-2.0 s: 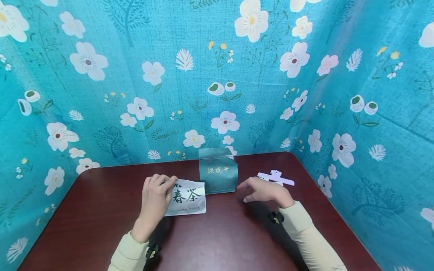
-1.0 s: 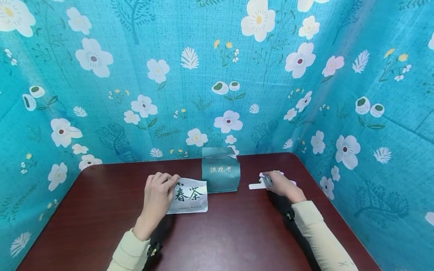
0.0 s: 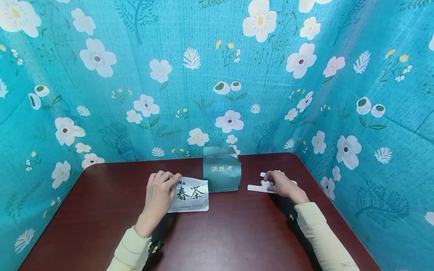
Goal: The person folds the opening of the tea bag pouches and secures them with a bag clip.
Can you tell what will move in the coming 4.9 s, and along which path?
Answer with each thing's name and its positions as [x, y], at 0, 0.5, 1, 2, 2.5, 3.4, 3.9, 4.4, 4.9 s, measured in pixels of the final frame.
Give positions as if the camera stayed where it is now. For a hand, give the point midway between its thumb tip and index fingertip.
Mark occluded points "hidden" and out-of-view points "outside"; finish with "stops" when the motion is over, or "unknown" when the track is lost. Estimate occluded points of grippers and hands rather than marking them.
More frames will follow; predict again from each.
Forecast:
white bag clip: [263, 187] [259, 191] [247, 197] [224, 194] [220, 191] [216, 184] stops
right hand: [269, 185] [265, 191] [254, 198] [228, 194] [225, 193] [223, 184] stops

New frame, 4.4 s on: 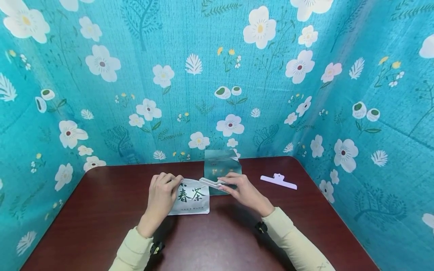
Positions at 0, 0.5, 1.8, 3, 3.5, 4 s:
white bag clip: [215, 184] [216, 185] [208, 184] [199, 183] stops
right hand: [223, 186] [224, 187] [214, 185] [204, 183] stops

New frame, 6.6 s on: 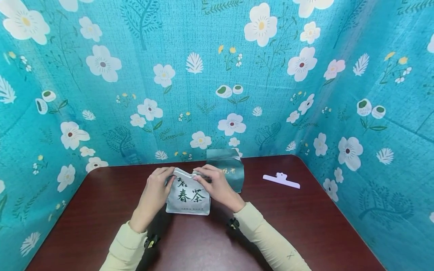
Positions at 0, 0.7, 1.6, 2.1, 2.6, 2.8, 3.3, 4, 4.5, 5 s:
white tea pouch with green calligraphy: [189, 195] [189, 195] [186, 193] [179, 180] [180, 177] [181, 177] [184, 179] [182, 175] stops
white bag clip: [191, 175] [189, 176] [180, 173] [176, 162] [176, 160] [176, 161] [180, 161] [189, 158] stops
left hand: [179, 173] [178, 174] [175, 172] [169, 163] [170, 162] [170, 163] [173, 163] [207, 155] [222, 155] [223, 160]
right hand: [196, 175] [193, 175] [184, 175] [178, 166] [179, 165] [179, 165] [183, 164] [222, 154] [229, 156] [230, 161]

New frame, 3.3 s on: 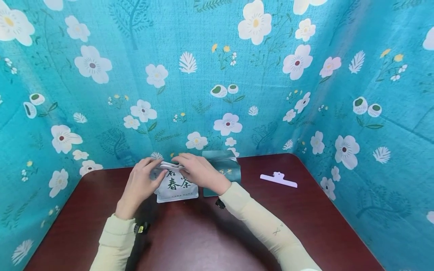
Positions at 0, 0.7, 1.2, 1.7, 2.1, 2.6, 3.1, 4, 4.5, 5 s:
green tea pouch with gold lettering: [223, 172] [221, 176] [223, 176] [222, 177] [227, 186] [217, 191] [210, 193] [212, 194] [213, 194] [216, 195]
white bag clip: [172, 166] [182, 164] stops
left hand: [168, 166] [203, 157] [217, 156] [218, 161] [220, 165] [210, 170] [202, 173] [213, 174] [219, 174] [220, 177]
right hand: [178, 166] [217, 155] [224, 157] [226, 162] [228, 165] [216, 170] [209, 174] [223, 178] stops

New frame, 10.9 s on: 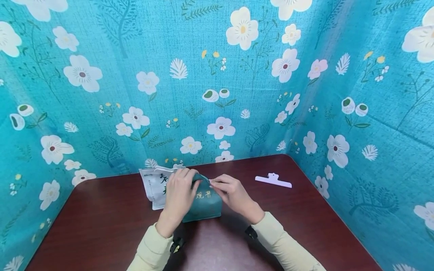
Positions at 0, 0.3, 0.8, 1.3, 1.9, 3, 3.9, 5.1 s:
left hand: [204, 178] [204, 179] [204, 180] [209, 184] [208, 180] [210, 180] stops

